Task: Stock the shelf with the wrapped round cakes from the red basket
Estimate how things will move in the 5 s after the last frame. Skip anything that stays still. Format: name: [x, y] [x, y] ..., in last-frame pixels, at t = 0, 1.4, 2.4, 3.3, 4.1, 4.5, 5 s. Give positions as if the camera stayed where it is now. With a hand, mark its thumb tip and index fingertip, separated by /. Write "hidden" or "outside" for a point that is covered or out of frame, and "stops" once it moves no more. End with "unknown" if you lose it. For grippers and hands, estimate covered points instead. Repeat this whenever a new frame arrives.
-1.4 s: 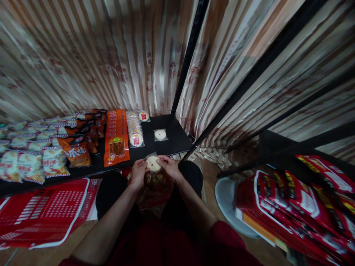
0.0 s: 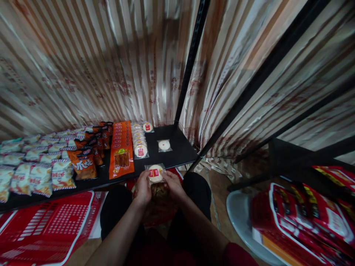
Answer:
wrapped round white cake with red label: [155, 174] [158, 148] [154, 133] [150, 131] stops
right hand: [161, 170]/[159, 174] [161, 149]/[162, 148] [159, 136]/[158, 134] [155, 133]/[153, 131] [154, 132]/[153, 129] [153, 131]/[153, 129] [159, 132]/[158, 130]

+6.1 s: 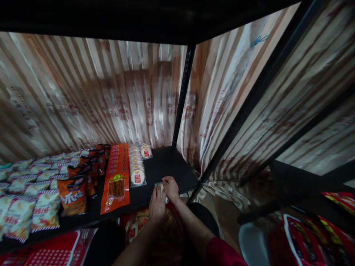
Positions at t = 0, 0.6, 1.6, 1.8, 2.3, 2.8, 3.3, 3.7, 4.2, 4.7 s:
wrapped round white cake with red label: [162, 191] [165, 205] [157, 205] [156, 204] [159, 197] [162, 187] [160, 180] [158, 174] [154, 164] [150, 158]
left hand: [161, 199]/[164, 189] [162, 213]/[164, 200] [153, 197]/[151, 201] [152, 197]/[150, 201] [153, 196]/[153, 195] [155, 192]/[155, 186] [157, 189]/[155, 182] [157, 182]/[155, 176] [155, 171]/[154, 167] [153, 163]/[152, 162]
right hand: [165, 182]/[162, 180] [164, 194]/[162, 199] [161, 204]/[157, 201] [160, 204]/[157, 201] [163, 197]/[163, 199] [168, 189]/[166, 188] [166, 180]/[165, 179] [163, 175]/[161, 174] [158, 165]/[157, 165] [154, 160]/[154, 158]

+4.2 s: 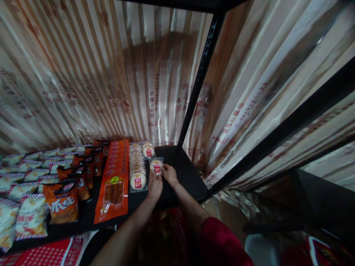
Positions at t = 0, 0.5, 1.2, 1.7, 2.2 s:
wrapped round white cake with red label: [156, 166] [152, 159] [150, 153] stops
left hand: [158, 175]/[157, 170] [156, 165]/[154, 163] [154, 161]/[155, 159] [155, 162]/[155, 158] [158, 164]/[159, 160]
right hand: [161, 168]/[160, 167] [157, 161]/[157, 159] [155, 157]/[155, 154] [155, 157]/[155, 154] [158, 161]/[157, 157]

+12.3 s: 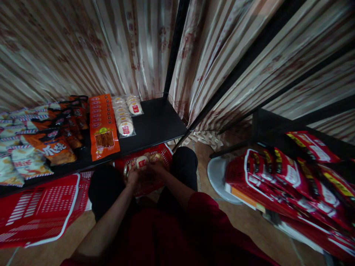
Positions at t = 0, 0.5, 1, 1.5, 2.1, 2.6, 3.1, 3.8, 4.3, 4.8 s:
wrapped round white cake with red label: [142, 163] [146, 164] [149, 162] [147, 158] [145, 150] [145, 142] [147, 135] [147, 129] [146, 125] [143, 120]
right hand: [144, 162]/[146, 166] [151, 162]/[153, 161] [152, 159]/[153, 156] [148, 153]/[147, 148] [148, 149]/[148, 147] [150, 144]/[148, 142] [152, 138]/[151, 135] [153, 132]/[152, 130] [151, 127]/[151, 126] [149, 123]/[149, 122]

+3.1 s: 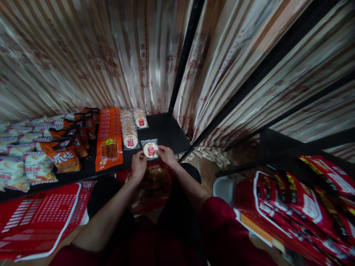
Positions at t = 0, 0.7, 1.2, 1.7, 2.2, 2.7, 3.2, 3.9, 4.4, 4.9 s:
wrapped round white cake with red label: [150, 149] [150, 143] [150, 139] [147, 134] [146, 131] [144, 128] [143, 126] stops
left hand: [145, 157]/[144, 153] [146, 152]/[146, 145] [147, 147]/[145, 142] [148, 144]/[147, 138] [149, 141]/[147, 134] [148, 136]/[147, 131] [147, 133]/[146, 129] stops
right hand: [155, 152]/[154, 149] [156, 146]/[156, 144] [155, 141]/[155, 140] [153, 137]/[153, 136] [151, 133]/[151, 131] [150, 130]/[149, 128] [149, 128]/[148, 126] stops

